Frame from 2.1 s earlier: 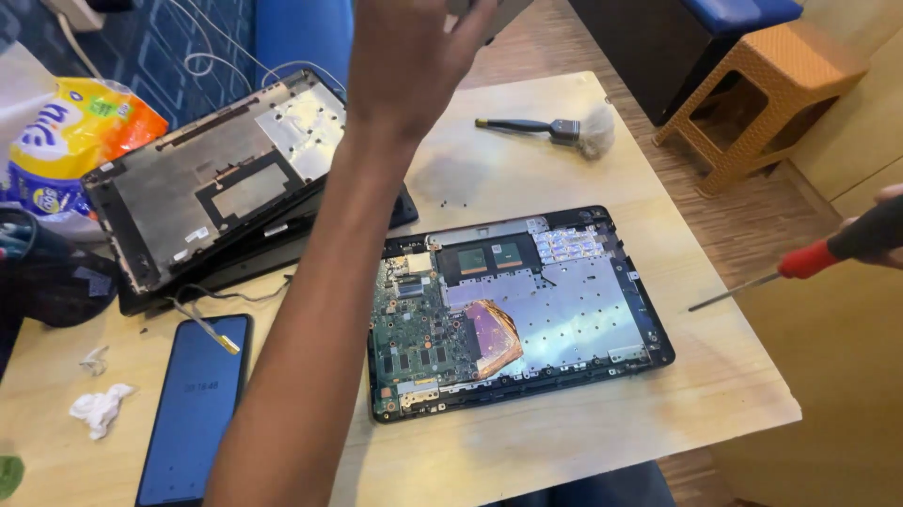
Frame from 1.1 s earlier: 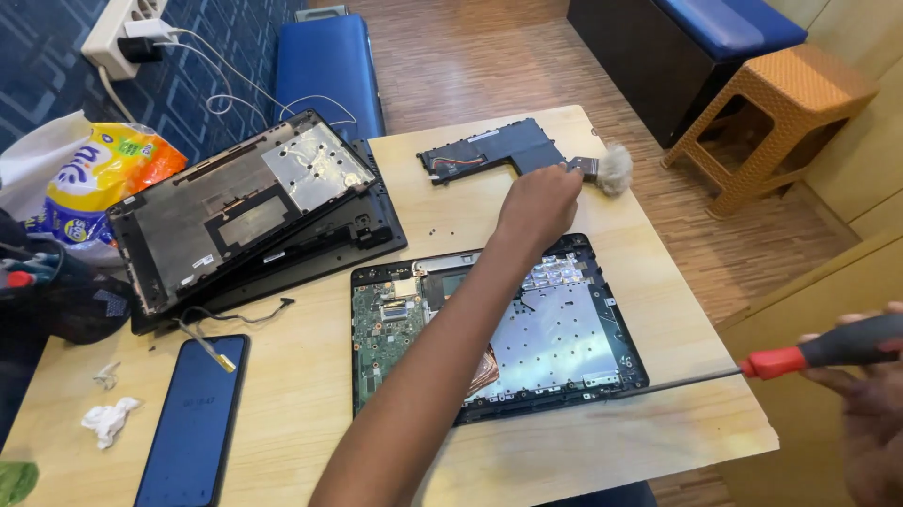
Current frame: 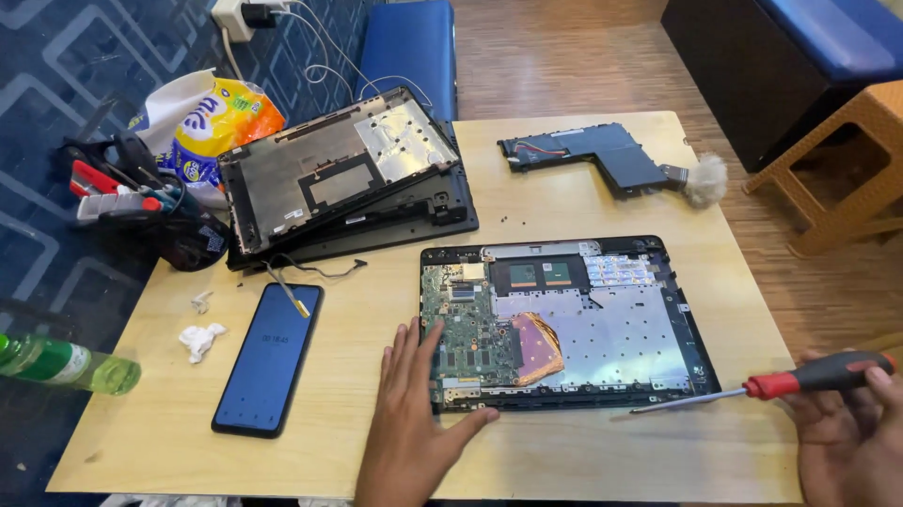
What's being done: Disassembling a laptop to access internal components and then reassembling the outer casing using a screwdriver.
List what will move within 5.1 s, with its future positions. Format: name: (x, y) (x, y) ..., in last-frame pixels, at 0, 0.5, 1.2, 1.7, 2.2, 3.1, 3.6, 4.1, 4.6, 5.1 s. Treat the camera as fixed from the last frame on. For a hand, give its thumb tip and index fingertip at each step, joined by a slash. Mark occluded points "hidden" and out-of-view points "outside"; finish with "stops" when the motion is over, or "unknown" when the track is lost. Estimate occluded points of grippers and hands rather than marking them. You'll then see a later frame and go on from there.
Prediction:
red and black screwdriver: (773, 384) (766, 385) (733, 398) (690, 354) (662, 344) (663, 306) (644, 317) (642, 321) (682, 324) (691, 351)
thin display cable with gold connector: (288, 292) (288, 292) (288, 292) (288, 292) (288, 292) (288, 292) (289, 293) (310, 266) (304, 284) (304, 284)
left hand: (502, 408)/(441, 320) (508, 418)/(442, 329) (511, 421)/(478, 346) (513, 421)/(478, 347) (510, 429)/(483, 354) (415, 373)/(420, 312) (273, 292)/(290, 259) (290, 268)/(287, 258) (492, 386)/(476, 321) (518, 425)/(508, 343)
right hand: (872, 372)/(848, 373) (862, 365)/(840, 358) (793, 379)/(806, 356) (713, 340)/(728, 313) (664, 309)/(688, 268) (688, 282)/(684, 273) (663, 294)/(665, 282) (660, 296)/(664, 287) (691, 305)/(717, 295) (705, 332)/(721, 293)

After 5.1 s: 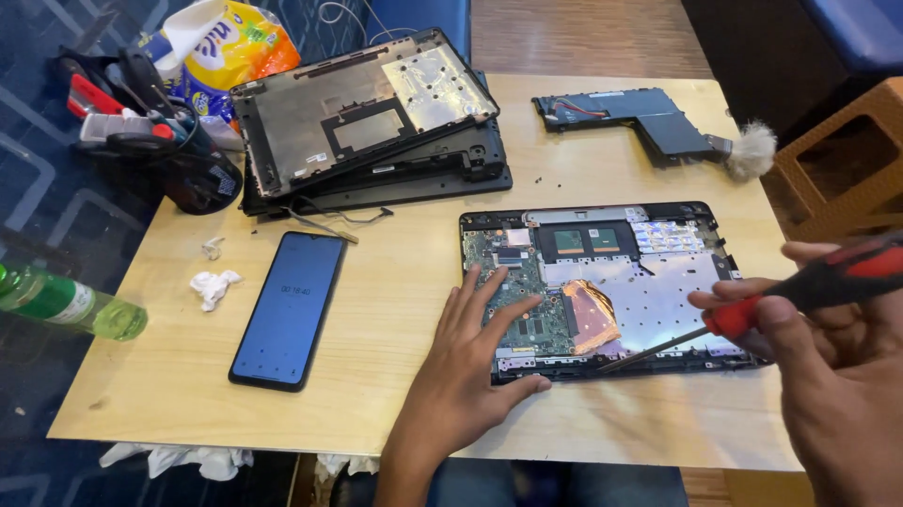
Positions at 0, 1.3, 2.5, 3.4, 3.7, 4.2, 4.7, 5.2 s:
red and black screwdriver: (748, 311) (663, 262) hidden (647, 262) (646, 260) (664, 244) (686, 259) (760, 249)
open laptop chassis with motherboard: (601, 290) (580, 291) stops
left hand: (548, 384)/(542, 300) (653, 252)/(709, 172) (677, 241)/(711, 246) (736, 244)/(685, 193) (704, 217)/(679, 199) (664, 228)/(667, 178) (760, 232)/(682, 165) (611, 319)/(600, 317)
right hand: (768, 292)/(787, 252) (616, 298)/(621, 205) (679, 294)/(706, 275) (654, 300)/(719, 151) (655, 286)/(704, 169) (635, 297)/(691, 181) (667, 280)/(678, 262) (779, 225)/(788, 199)

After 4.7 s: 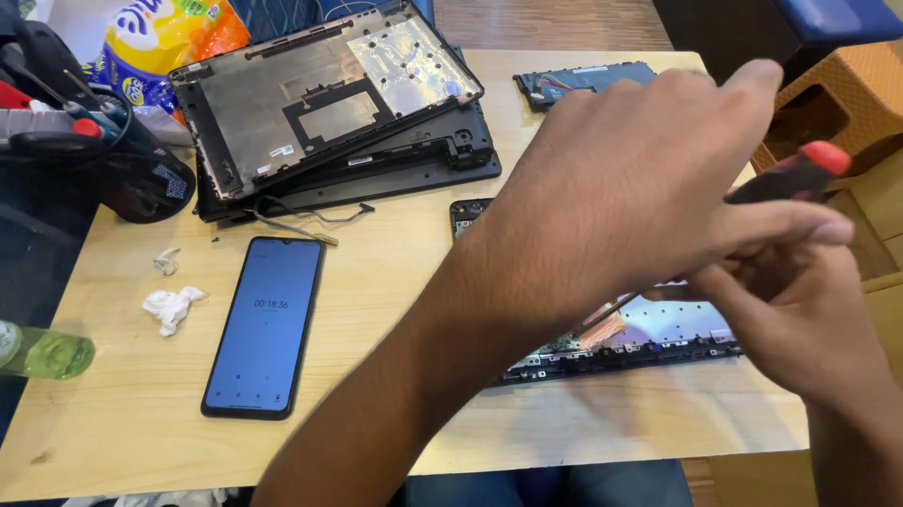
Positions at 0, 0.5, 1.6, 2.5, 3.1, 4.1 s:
red and black screwdriver: (705, 246) (780, 231) (652, 301) (630, 313) (625, 352) (645, 345)
tiny black screw: hidden (627, 294) (396, 300) stops
left hand: (817, 220)/(717, 147) (630, 316)/(613, 312) (428, 357)/(437, 309) (468, 398)/(464, 372) (448, 381)/(461, 354) (682, 356)/(742, 311)
right hand: (685, 269)/(696, 250) (801, 205)/(809, 176) (624, 318)/(639, 276) (593, 336)/(614, 292) (581, 388)/(580, 341) (589, 372)/(591, 382)

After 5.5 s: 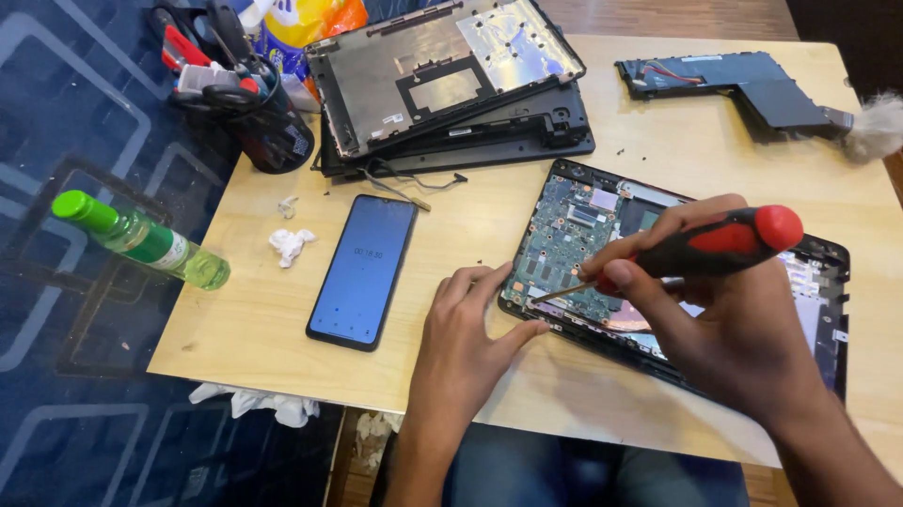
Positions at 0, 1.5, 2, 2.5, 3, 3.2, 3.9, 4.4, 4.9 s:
red and black screwdriver: (663, 259) (646, 271) (650, 273) (645, 274) (590, 269) (604, 245) (551, 200) (565, 218) (560, 206)
left hand: (545, 326)/(510, 261) (552, 339)/(516, 276) (552, 339)/(516, 276) (553, 340)/(516, 277) (551, 302)/(622, 153) (618, 246)/(679, 203) (637, 202)/(589, 172) (627, 223)/(632, 124) (625, 222)/(597, 146)
right hand: (614, 267)/(658, 242) (591, 285)/(627, 270) (600, 282)/(647, 262) (592, 292)/(627, 264) (574, 312)/(561, 252) (593, 290)/(633, 305) (549, 283)/(556, 257) (557, 269)/(560, 240) (550, 265)/(552, 235)

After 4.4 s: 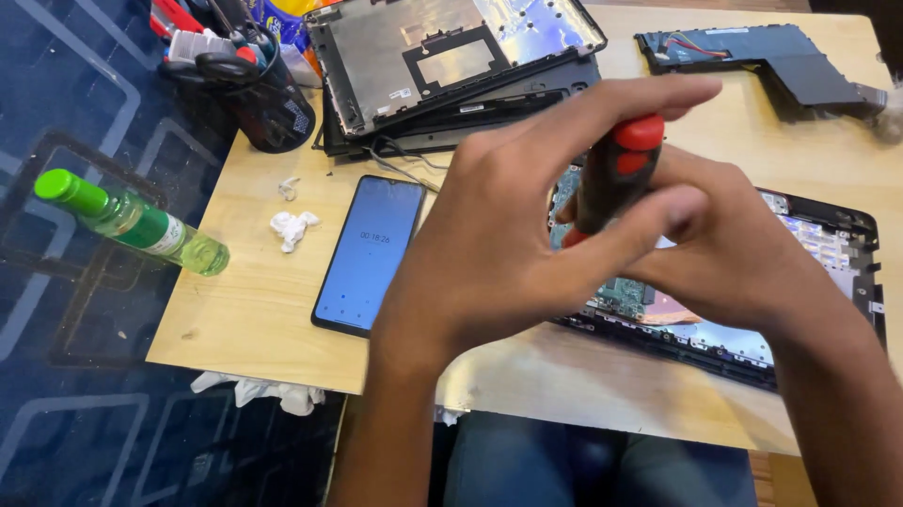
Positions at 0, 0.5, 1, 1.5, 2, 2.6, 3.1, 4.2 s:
red and black screwdriver: (600, 204) (597, 191) (643, 220) (642, 217) (619, 172) (690, 168) (766, 193) (768, 214)
open laptop chassis with motherboard: (703, 268) (703, 268) (703, 268) (703, 268) (703, 268) (703, 268) (721, 272) (719, 271)
left hand: (684, 209)/(696, 96) (683, 208)/(651, 122) (709, 253)/(709, 140) (712, 226)/(797, 136) (666, 189)/(673, 83) (554, 239)/(570, 220) (547, 316)/(539, 309) (536, 294)/(522, 309)
right hand: (582, 258)/(586, 227) (578, 255)/(581, 223) (617, 268)/(597, 255) (630, 291)/(621, 254) (594, 232)/(590, 215) (659, 200)/(669, 125) (735, 211)/(759, 139) (739, 235)/(762, 172)

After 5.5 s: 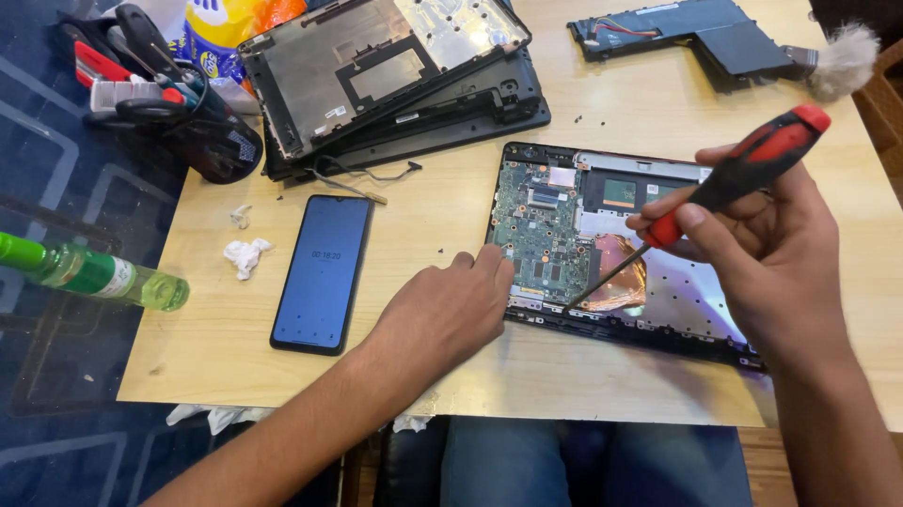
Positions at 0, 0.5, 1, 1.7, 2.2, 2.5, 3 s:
red and black screwdriver: (698, 203) (739, 281) (732, 277) (768, 276) (695, 294) (678, 291) (681, 288)
open laptop chassis with motherboard: (652, 248) (659, 249) (653, 254) (685, 252) stops
left hand: (468, 295)/(485, 287) (493, 303)/(483, 292) (486, 318)/(487, 278) (522, 360)/(527, 339) (555, 372)/(542, 318) stops
right hand: (685, 214)/(703, 165) (746, 277)/(769, 249) (742, 272)/(762, 242) (748, 285)/(785, 235) (658, 314)/(699, 253) (644, 322)/(678, 251) (645, 313)/(689, 244)

